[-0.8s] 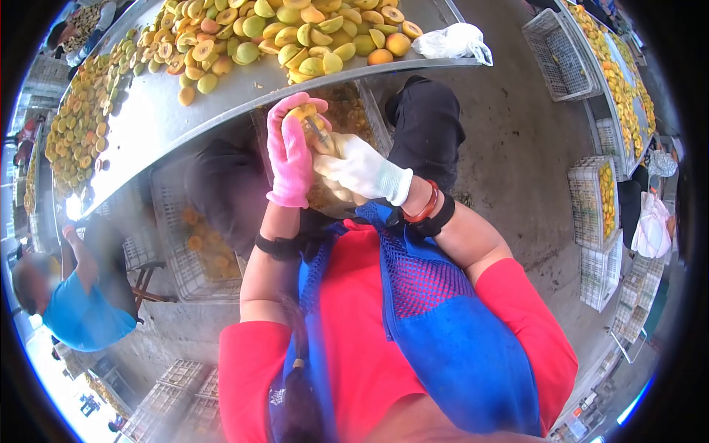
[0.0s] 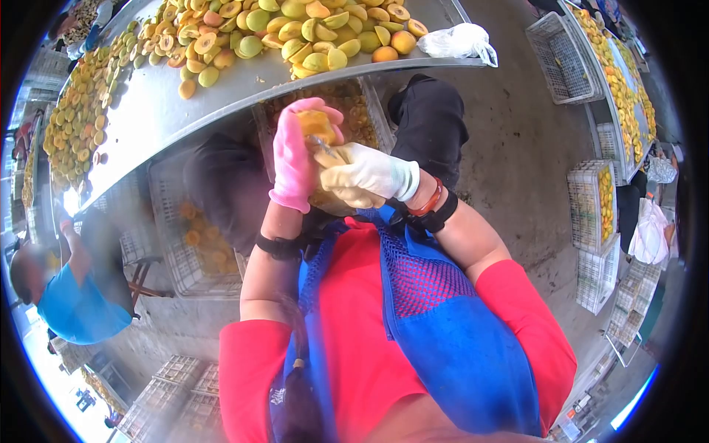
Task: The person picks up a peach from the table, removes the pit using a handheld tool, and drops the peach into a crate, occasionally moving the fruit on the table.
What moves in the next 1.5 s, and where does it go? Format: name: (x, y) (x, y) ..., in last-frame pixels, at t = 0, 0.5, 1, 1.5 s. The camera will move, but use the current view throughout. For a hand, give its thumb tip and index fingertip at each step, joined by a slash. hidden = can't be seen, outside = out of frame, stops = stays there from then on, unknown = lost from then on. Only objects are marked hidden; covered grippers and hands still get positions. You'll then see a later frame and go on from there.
yellow peach half: (315, 125) (303, 133) (309, 135) (313, 138)
metal pitting tool: (327, 153) (328, 127) (327, 134) (320, 147)
left hand: (289, 115)/(320, 105) (287, 124)/(299, 102) (300, 132)/(310, 107) (301, 137)/(316, 112)
right hand: (323, 181)/(330, 185) (320, 149)/(320, 153) (318, 154)/(316, 157) (311, 171)/(314, 172)

